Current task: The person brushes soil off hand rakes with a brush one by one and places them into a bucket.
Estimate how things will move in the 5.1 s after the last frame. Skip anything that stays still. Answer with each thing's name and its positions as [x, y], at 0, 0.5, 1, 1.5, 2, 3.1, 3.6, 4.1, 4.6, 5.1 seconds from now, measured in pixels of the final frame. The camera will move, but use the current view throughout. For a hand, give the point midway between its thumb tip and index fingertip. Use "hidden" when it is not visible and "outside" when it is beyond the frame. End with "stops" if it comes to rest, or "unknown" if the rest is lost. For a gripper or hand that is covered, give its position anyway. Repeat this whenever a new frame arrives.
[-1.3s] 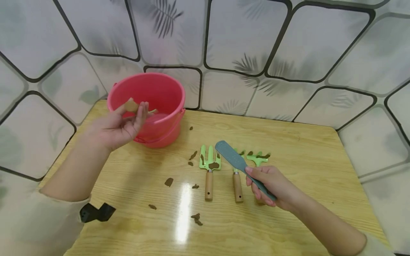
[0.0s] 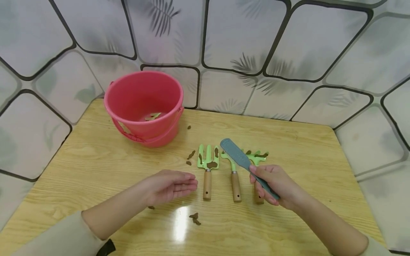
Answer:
green hand fork with wooden handle: [208, 169] [208, 169] [208, 169] [208, 165] [202, 163] [197, 178] [196, 185] [191, 180] [191, 175] [189, 180]
gray-blue long-handled brush: [249, 165] [249, 166] [246, 166] [248, 167] [252, 163] [237, 180] [218, 163] [234, 163] [248, 176] [230, 171]
left hand: [192, 178] [203, 176] [210, 178] [207, 175] [204, 169] [200, 190] [199, 196] [195, 191] [194, 187] [191, 192]
right hand: [252, 175] [252, 175] [249, 176] [251, 176] [254, 173] [241, 189] [219, 172] [237, 173] [252, 186] [233, 181]

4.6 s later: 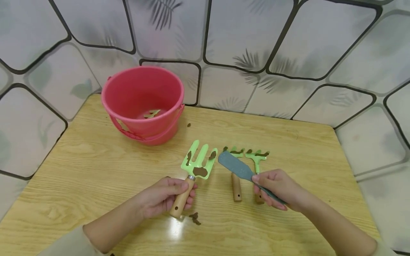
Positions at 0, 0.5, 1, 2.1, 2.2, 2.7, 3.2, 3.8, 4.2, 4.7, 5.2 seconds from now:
green hand fork with wooden handle: [193, 176] [190, 182] [197, 195] [189, 184] [189, 186] [192, 185] [203, 186] [198, 184] [196, 185] [206, 195] [206, 197]
gray-blue long-handled brush: [250, 176] [232, 171] [227, 152] [237, 193] [235, 194] [213, 183] [201, 158] [239, 175] [245, 187] [222, 183] [211, 159]
left hand: [195, 187] [192, 193] [196, 207] [190, 196] [189, 197] [196, 195] [206, 197] [202, 195] [200, 197] [208, 208] [209, 208]
right hand: [254, 187] [235, 182] [228, 160] [244, 202] [240, 203] [216, 193] [204, 169] [243, 186] [252, 197] [225, 192] [214, 169]

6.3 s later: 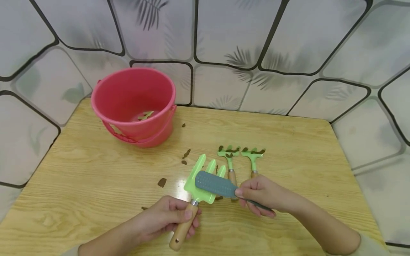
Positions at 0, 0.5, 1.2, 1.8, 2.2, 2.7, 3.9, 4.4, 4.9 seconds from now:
green hand fork with wooden handle: [195, 201] [198, 210] [191, 187] [185, 179] [185, 178] [191, 180] [184, 175] [194, 183] [184, 180]
gray-blue long-handled brush: [234, 191] [211, 156] [231, 159] [247, 192] [240, 197] [212, 166] [225, 199] [204, 171] [225, 168]
left hand: [197, 214] [201, 221] [184, 190] [175, 178] [175, 176] [181, 179] [173, 175] [183, 181] [174, 179]
right hand: [241, 199] [213, 167] [233, 170] [254, 200] [246, 206] [215, 177] [231, 209] [206, 181] [228, 179]

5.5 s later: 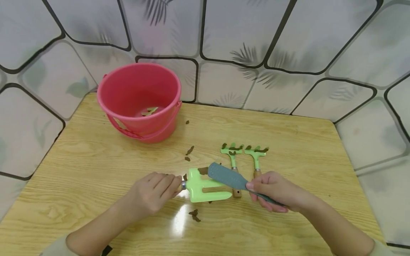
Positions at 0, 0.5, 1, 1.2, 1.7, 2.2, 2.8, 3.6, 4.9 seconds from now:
green hand fork with wooden handle: [191, 185] [197, 199] [189, 188] [190, 187] [190, 180] [195, 178] [186, 160] [139, 103] [160, 106]
gray-blue long-handled brush: [245, 184] [218, 178] [234, 166] [242, 175] [247, 186] [237, 155] [250, 157] [249, 158] [260, 161]
left hand: [180, 182] [185, 193] [178, 184] [178, 183] [179, 180] [186, 178] [172, 159] [138, 108] [150, 93]
right hand: [252, 193] [222, 184] [237, 177] [246, 184] [253, 196] [240, 164] [251, 164] [251, 167] [262, 170]

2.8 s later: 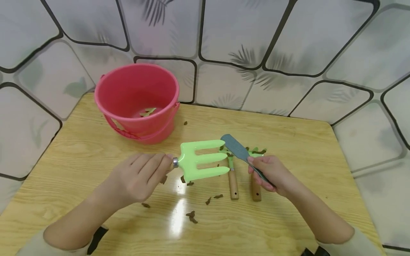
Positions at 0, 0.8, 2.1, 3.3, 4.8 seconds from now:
green hand fork with wooden handle: [183, 161] [136, 104] [157, 107] stops
gray-blue long-handled brush: [247, 158] [247, 159] [258, 162] [275, 158] [277, 159]
left hand: [169, 160] [136, 108] [147, 94] [209, 168] [237, 178]
right hand: [249, 166] [248, 168] [260, 171] [276, 166] [279, 167]

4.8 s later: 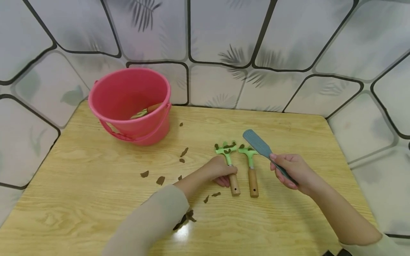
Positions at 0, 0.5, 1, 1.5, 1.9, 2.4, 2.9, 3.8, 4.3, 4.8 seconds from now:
small green rake with wooden handle: [231, 168] [224, 162] [220, 164] [210, 174] [205, 184] [199, 182] [201, 187] [190, 180] [191, 186] [195, 189]
gray-blue long-handled brush: [270, 154] [272, 154] [273, 155] [262, 172] [254, 181] [232, 174] [199, 157] [248, 178] [237, 179] [207, 172]
left hand: [233, 175] [230, 168] [225, 168] [214, 182] [209, 196] [207, 196] [209, 200] [198, 190] [198, 200] [204, 202]
right hand: [271, 162] [274, 162] [276, 164] [267, 182] [258, 187] [234, 183] [204, 166] [253, 187] [241, 188] [214, 179]

